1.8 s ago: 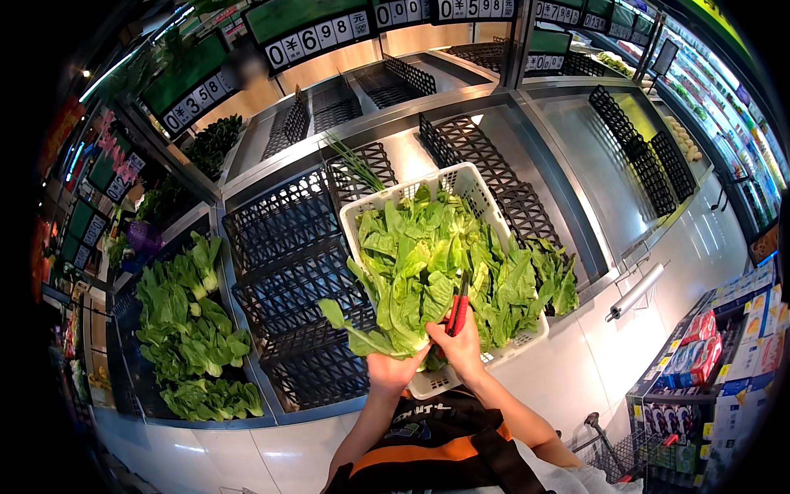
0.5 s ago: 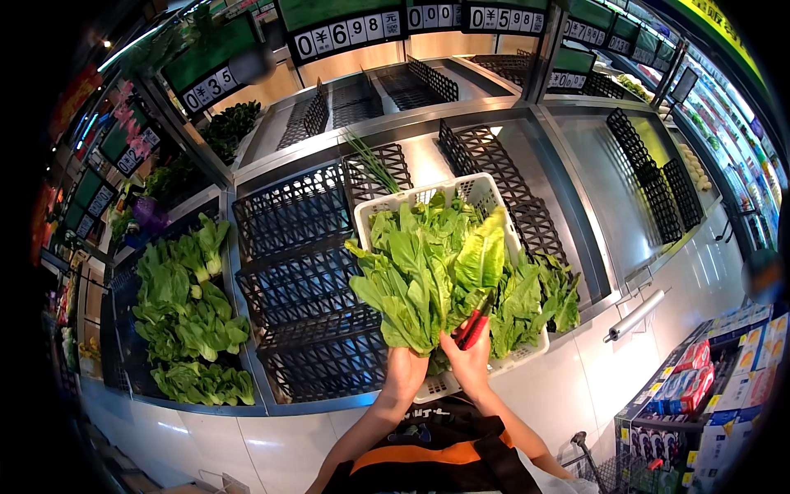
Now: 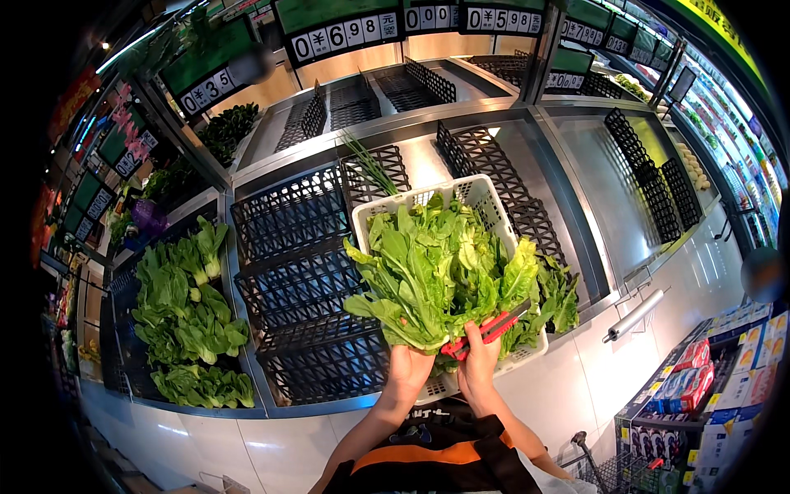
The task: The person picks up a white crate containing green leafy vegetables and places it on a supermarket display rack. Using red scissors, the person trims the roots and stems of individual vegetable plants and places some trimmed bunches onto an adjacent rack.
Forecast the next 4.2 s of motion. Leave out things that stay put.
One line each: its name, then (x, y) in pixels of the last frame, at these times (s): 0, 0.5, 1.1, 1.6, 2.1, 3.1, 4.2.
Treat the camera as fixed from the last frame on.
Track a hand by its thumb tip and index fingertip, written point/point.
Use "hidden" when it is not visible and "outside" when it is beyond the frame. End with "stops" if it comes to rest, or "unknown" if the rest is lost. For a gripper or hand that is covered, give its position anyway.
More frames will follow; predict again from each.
red utility knife: (486, 331) (489, 332) (540, 328) (531, 305) (518, 312) (517, 318) (446, 348)
leafy lettuce head: (405, 299) (408, 295) (337, 289) (324, 306) (343, 300) (382, 314) (391, 327)
yellowish outer lettuce leaves: (515, 284) (511, 289) (549, 278) (527, 256) (502, 269) (523, 291) hidden
left hand: (401, 322)/(419, 306) (404, 324)/(420, 310) (347, 322)/(349, 303) (324, 326)/(329, 300) (347, 322)/(358, 299) (387, 339)/(396, 328) (409, 344)/(417, 335)
right hand: (469, 322)/(481, 327) (474, 323)/(484, 327) (530, 317)/(540, 315) (507, 308)/(529, 289) (494, 323)/(507, 309) (504, 328)/(518, 321) (430, 357)/(444, 338)

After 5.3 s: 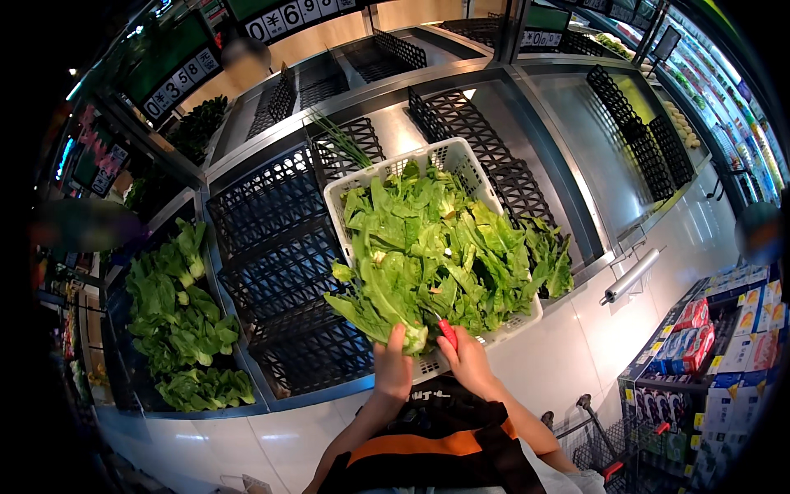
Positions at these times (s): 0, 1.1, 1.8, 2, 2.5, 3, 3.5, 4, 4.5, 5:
red utility knife: (446, 330) (422, 339) (436, 308) (441, 296) (459, 300) (450, 319) (460, 317) (453, 330) (440, 335) (460, 324)
leafy lettuce head: (380, 309) (367, 304) (380, 296) (389, 298) (397, 306) (396, 312) (391, 309) (400, 318) stops
left hand: (398, 327)/(403, 318) (378, 320)/(390, 315) (386, 315)/(415, 309) (394, 345)/(391, 336) (405, 315)/(387, 276) (408, 323)/(390, 284) (406, 319)/(384, 284) (411, 329)/(396, 293) (412, 334)/(398, 301) (402, 334)/(395, 304)
right hand: (440, 340)/(450, 334) (420, 347)/(432, 338) (411, 329)/(422, 305) (414, 319)/(423, 299) (456, 302)/(456, 276) (447, 344)/(453, 304) (456, 352)/(456, 303) (458, 359)/(456, 320) (465, 354)/(453, 324) (467, 342)/(462, 309)

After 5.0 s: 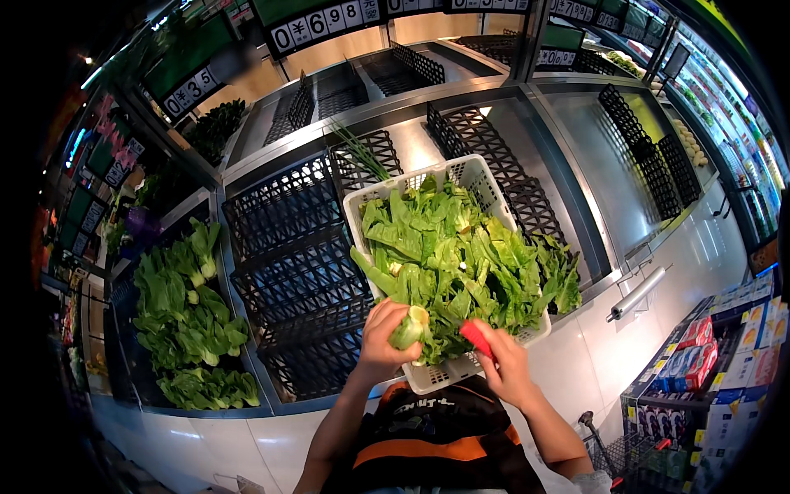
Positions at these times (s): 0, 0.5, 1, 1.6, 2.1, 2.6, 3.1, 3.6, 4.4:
red utility knife: (474, 335) (451, 341) (444, 341) (466, 328) (451, 339) (478, 321) (446, 340) (472, 303) (521, 328)
leafy lettuce head: (412, 331) (410, 329) (413, 328) (401, 333) (398, 338) (391, 352) (397, 360) (381, 361) (209, 199)
left hand: (418, 342)/(412, 314) (418, 340)/(411, 313) (421, 337)/(414, 315) (412, 343)/(406, 319) (413, 345)/(403, 321) (388, 347)/(404, 325) (383, 344)/(416, 322) (369, 341)/(411, 321) (237, 233)/(244, 226)
right hand: (480, 352)/(477, 320) (468, 359)/(460, 328) (468, 360)/(458, 330) (471, 347)/(468, 318) (465, 354)/(453, 324) (478, 340)/(475, 310) (461, 353)/(448, 324) (466, 320)/(470, 289) (509, 342)/(522, 313)

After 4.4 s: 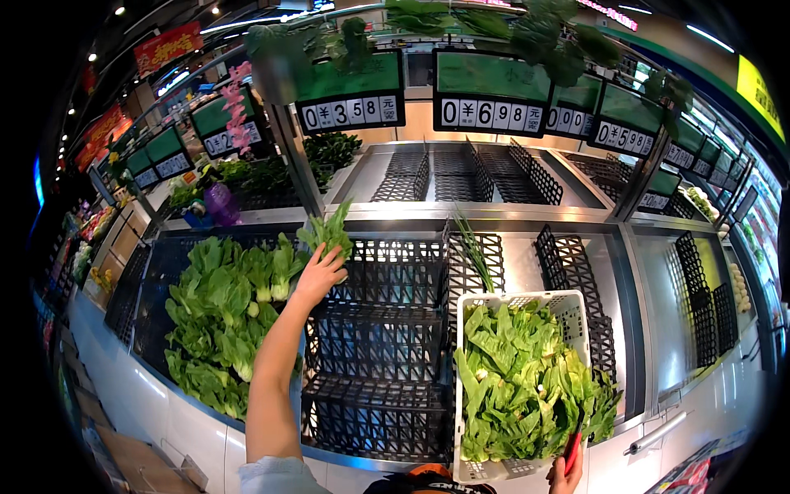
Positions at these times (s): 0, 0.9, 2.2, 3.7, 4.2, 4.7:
red utility knife: (573, 450) (564, 448) (494, 435) (539, 421) (573, 425) (548, 431)
leafy lettuce head: (327, 237) (329, 260) (349, 284) stops
long-leaved lettuce head: hidden hidden (480, 409) (503, 407) (490, 408) (501, 408)
left hand: (335, 278)/(343, 274) (335, 297)/(348, 285) (448, 440)/(460, 410) (498, 452)/(483, 419) (474, 451)/(477, 424) (468, 432)/(492, 420)
right hand: (560, 459)/(576, 438) (546, 457)/(555, 447) (476, 443)/(495, 436) (507, 440)/(528, 425) (542, 438)/(554, 432) (519, 446)/(531, 429)

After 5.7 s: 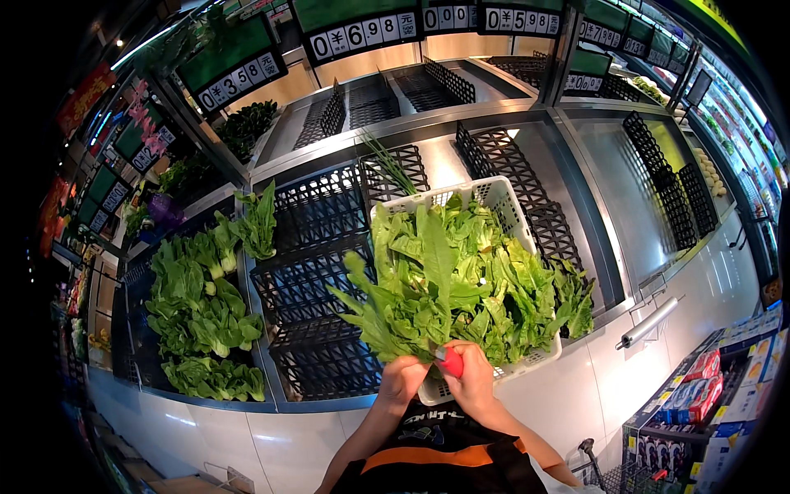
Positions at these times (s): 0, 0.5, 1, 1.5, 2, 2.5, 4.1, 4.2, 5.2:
red utility knife: (449, 361) (442, 351) (478, 337) (468, 352) (458, 298) (466, 350) (464, 353) (464, 353) (469, 359)
long-leaved lettuce head: (401, 311) (389, 311) (400, 312) (383, 315) (411, 321) (407, 311) (400, 347) (400, 347) (407, 347)
left hand: (412, 357)/(426, 338) (401, 355)/(407, 325) (394, 345)/(414, 323) (372, 341)/(412, 325) (389, 354)/(426, 340) (405, 339)/(437, 325) (435, 345)/(434, 318) stops
right hand: (442, 365)/(454, 352) (429, 358)/(443, 344) (448, 346)/(462, 345) (447, 359)/(457, 352) (440, 300)/(443, 282) (432, 360)/(450, 334) (455, 370)/(472, 349) stops

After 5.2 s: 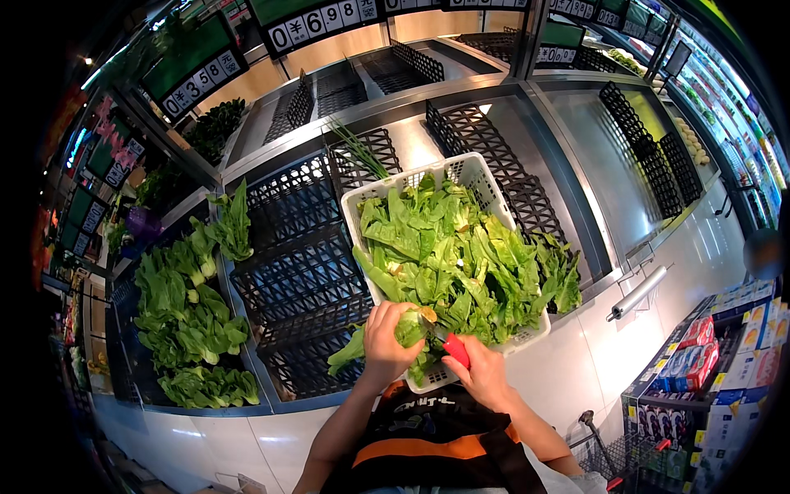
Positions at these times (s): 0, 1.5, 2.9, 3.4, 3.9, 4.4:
red utility knife: (453, 346) (469, 339) (457, 352) (450, 347) (451, 346) (464, 327)
left hand: (419, 336)/(411, 309) (424, 346)/(423, 321) (414, 347)/(417, 322) (408, 344)/(408, 323) (410, 347)/(409, 325) (413, 337)/(406, 315)
right hand: (444, 358)/(456, 341) (462, 348)/(474, 339) (450, 359)/(462, 348) (443, 353)/(453, 347) (443, 353)/(452, 347) (450, 344)/(451, 338)

